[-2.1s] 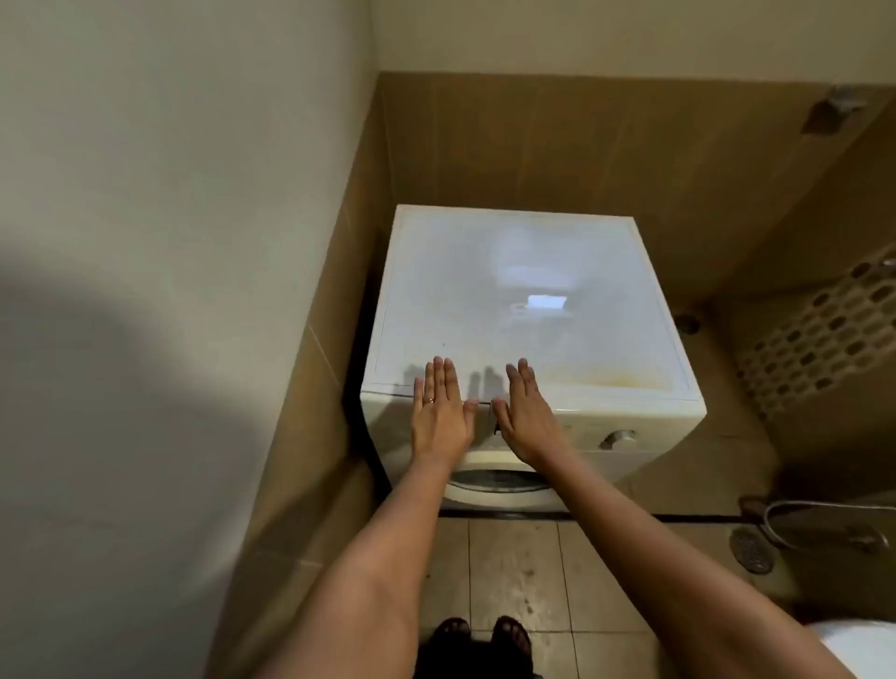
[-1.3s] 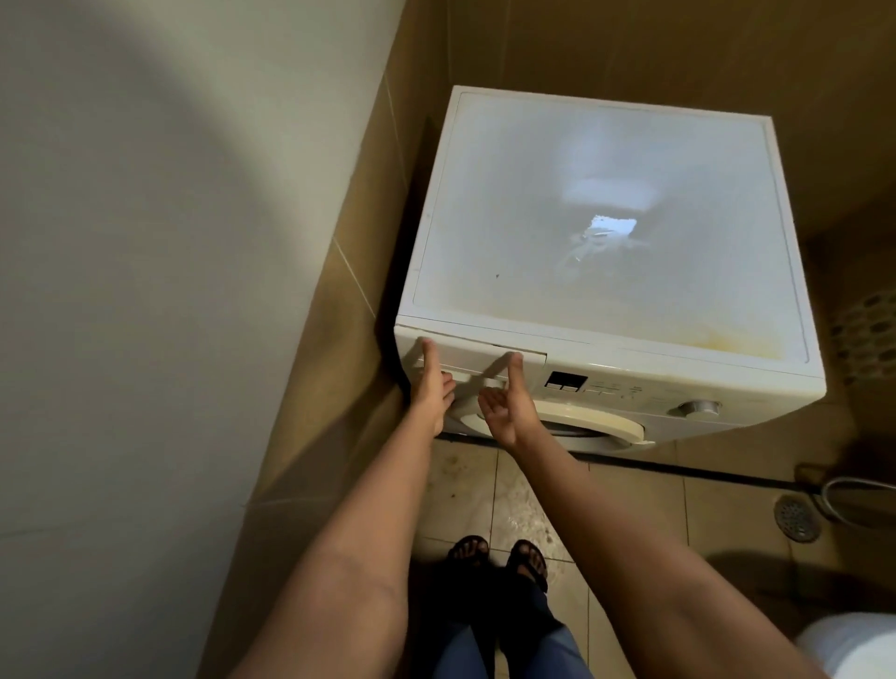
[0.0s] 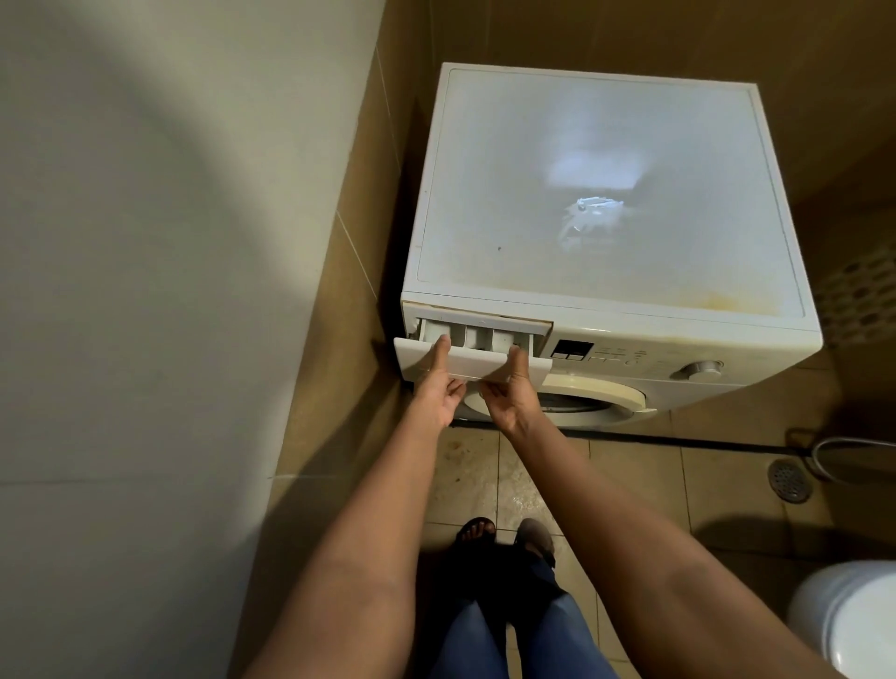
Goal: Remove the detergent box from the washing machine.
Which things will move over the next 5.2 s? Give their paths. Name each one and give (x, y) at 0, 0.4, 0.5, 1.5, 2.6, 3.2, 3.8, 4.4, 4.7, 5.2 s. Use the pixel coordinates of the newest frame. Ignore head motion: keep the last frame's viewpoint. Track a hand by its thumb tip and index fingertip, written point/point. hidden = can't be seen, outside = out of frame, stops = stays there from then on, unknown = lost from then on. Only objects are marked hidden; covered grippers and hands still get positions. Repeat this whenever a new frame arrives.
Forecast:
white detergent drawer with blue insert: (473, 347) (475, 360) (474, 366) (473, 375) (471, 374) (467, 373) (470, 374) (471, 373) (470, 374) (473, 387)
left hand: (451, 340)/(445, 364) (450, 369)/(441, 389) (450, 377)/(442, 396) (447, 404)/(440, 420) (451, 405)/(444, 417) (440, 401)/(438, 413) (466, 406)/(455, 405) (466, 403)/(449, 405) (465, 405)/(452, 406) (468, 434)/(457, 426)
right hand: (506, 346)/(495, 364) (505, 375)/(495, 388) (503, 383)/(494, 394) (524, 397)/(556, 397) (475, 337)/(495, 349) (476, 337)/(495, 349) (478, 336)/(495, 345) (477, 337)/(494, 344) (478, 337)/(494, 345) (475, 356)/(492, 370)

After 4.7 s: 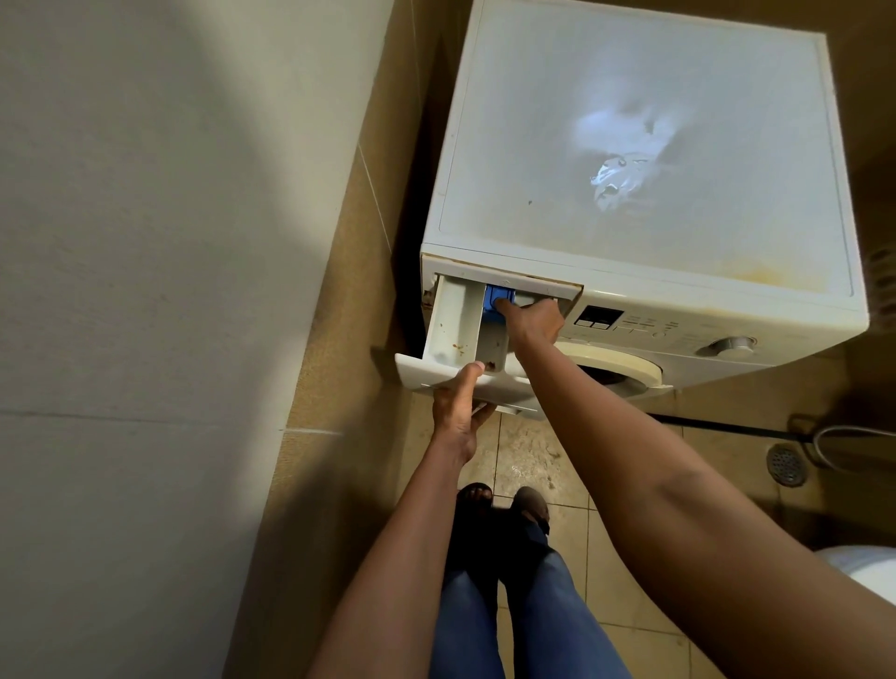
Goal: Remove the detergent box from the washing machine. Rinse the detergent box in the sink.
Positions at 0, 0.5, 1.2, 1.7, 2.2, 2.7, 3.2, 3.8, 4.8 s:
white detergent drawer with blue insert: (490, 336) (491, 351) (492, 353) (490, 370) (565, 429) outside outside outside outside
left hand: (483, 369)/(467, 370) (483, 399)/(471, 390) (482, 398)/(473, 396) (479, 422)/(474, 418) (544, 485)/(534, 469) outside/(764, 675) outside outside unknown
right hand: (498, 298)/(516, 308) (494, 318)/(512, 335) (532, 324)/(546, 322) (532, 431)/(540, 391) (592, 516)/(600, 464) outside outside outside unknown

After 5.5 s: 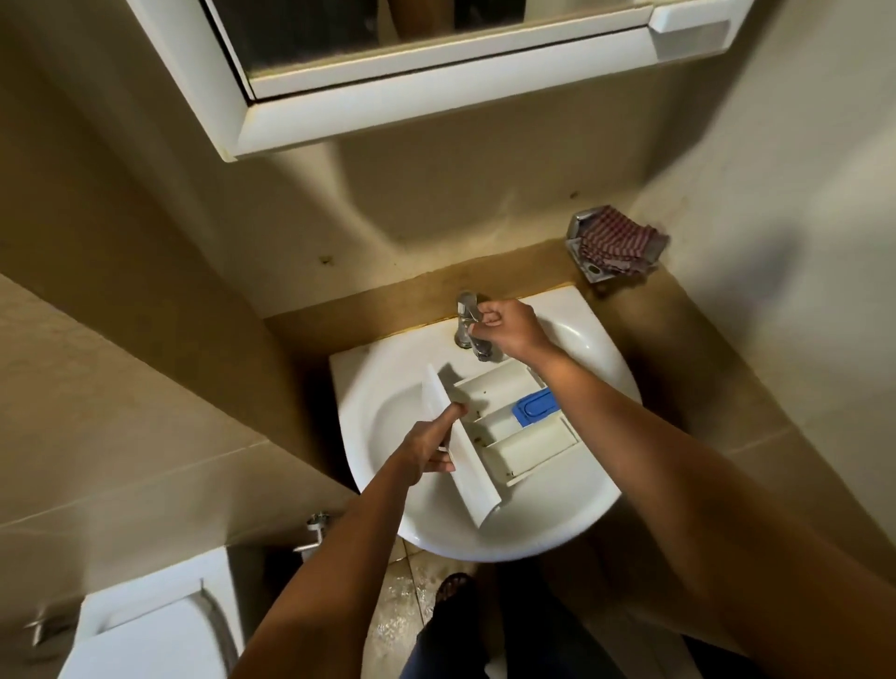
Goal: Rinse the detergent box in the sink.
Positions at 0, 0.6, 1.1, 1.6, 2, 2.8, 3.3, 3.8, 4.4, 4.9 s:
white detergent drawer with blue insert: (504, 427) (507, 418) (509, 416) (504, 416) (502, 414) (504, 416) (505, 420) (497, 423) (474, 429) (476, 428)
left hand: (467, 406)/(461, 438) (461, 402)/(463, 437) (460, 399)/(464, 434) (463, 399)/(465, 428) (463, 397)/(465, 428) (471, 395)/(464, 425) (468, 395)/(461, 425) (459, 395)/(449, 422) (447, 395)/(429, 425) (458, 393)/(437, 425)
right hand: (472, 333)/(475, 317) (486, 307)/(477, 304) (488, 311)/(481, 301) (523, 380)/(519, 390) (469, 411)/(469, 419) (482, 389)/(487, 354) (510, 378)/(527, 345) (517, 379)/(528, 347) (496, 398)/(503, 368) (484, 395)/(483, 363)

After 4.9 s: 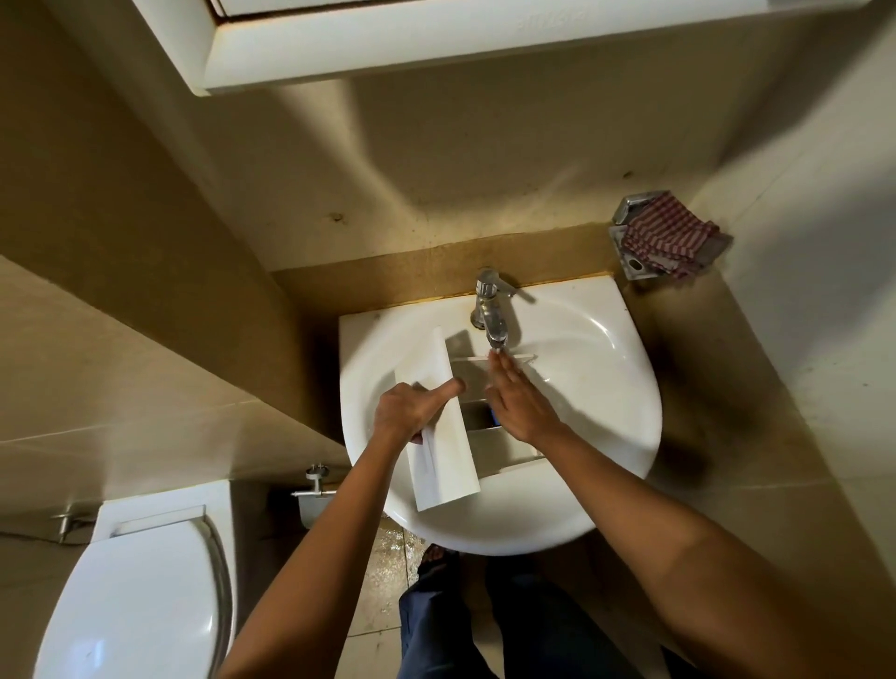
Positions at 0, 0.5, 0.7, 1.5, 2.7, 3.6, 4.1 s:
white detergent drawer with blue insert: (476, 417) (491, 414) (495, 413) (513, 408) stops
left hand: (461, 380)/(435, 408) (464, 382)/(445, 406) (462, 382)/(447, 413) (467, 383)/(463, 414) stops
right hand: (491, 383)/(496, 348) (481, 389)/(482, 349) (521, 372)/(540, 340) (505, 381)/(517, 394) (519, 367)/(533, 378) (463, 401)/(476, 411) (470, 391)/(484, 399)

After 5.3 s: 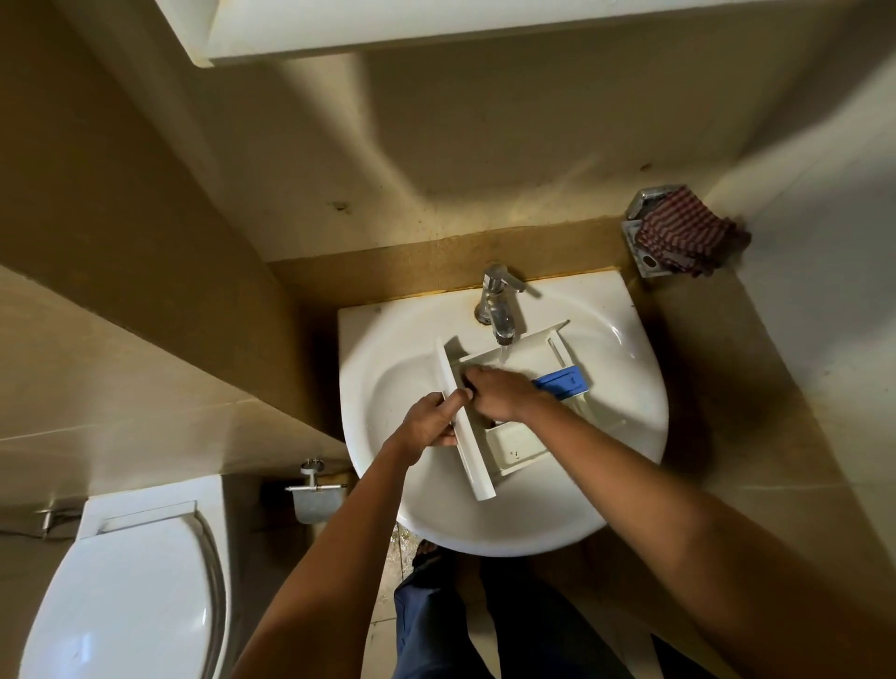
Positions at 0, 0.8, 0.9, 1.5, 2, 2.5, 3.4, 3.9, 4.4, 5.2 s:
white detergent drawer with blue insert: (511, 406) (510, 407) (510, 406) (512, 404) (513, 403) (518, 407) (517, 410) (515, 408) (485, 417) (472, 445)
left hand: (469, 391)/(466, 407) (466, 393)/(464, 408) (467, 393)/(463, 408) (459, 390)/(461, 406) (460, 387)/(465, 402) (474, 384)/(464, 407) (474, 392)/(464, 407) (477, 388)/(464, 406) (479, 383)/(444, 410) (460, 425)/(428, 466)
right hand: (471, 390)/(472, 379) (505, 392)/(492, 393) (521, 371)/(531, 388) (469, 422)/(454, 401) (480, 430)/(459, 400) (478, 400)/(471, 381) (533, 372)/(545, 386) (517, 385)/(527, 399) (492, 404)/(489, 419) (541, 392)/(542, 406)

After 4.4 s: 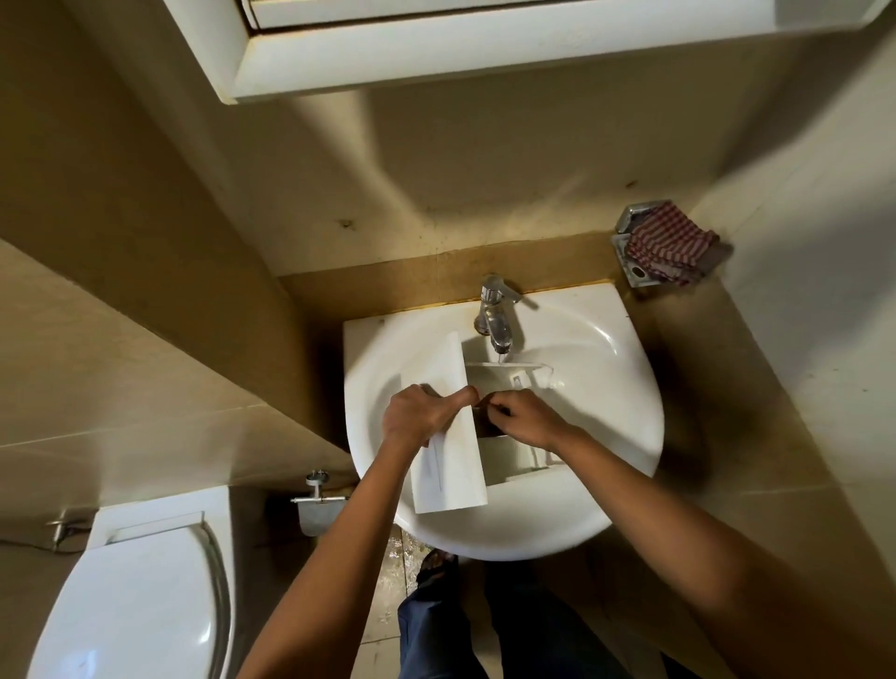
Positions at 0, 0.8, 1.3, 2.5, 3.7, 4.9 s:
white detergent drawer with blue insert: (483, 423) (470, 448) (472, 431) (472, 400) (456, 411) (483, 402)
left hand: (476, 388)/(443, 416) (457, 428)/(427, 469) (449, 438)/(441, 467) (492, 448)/(466, 449) (508, 435)/(468, 458) (470, 434)/(465, 434)
right hand: (490, 411)/(487, 425) (538, 400)/(539, 413) (525, 380)/(519, 381) (521, 361)/(515, 333) (504, 408)/(501, 395) (520, 360)/(519, 353)

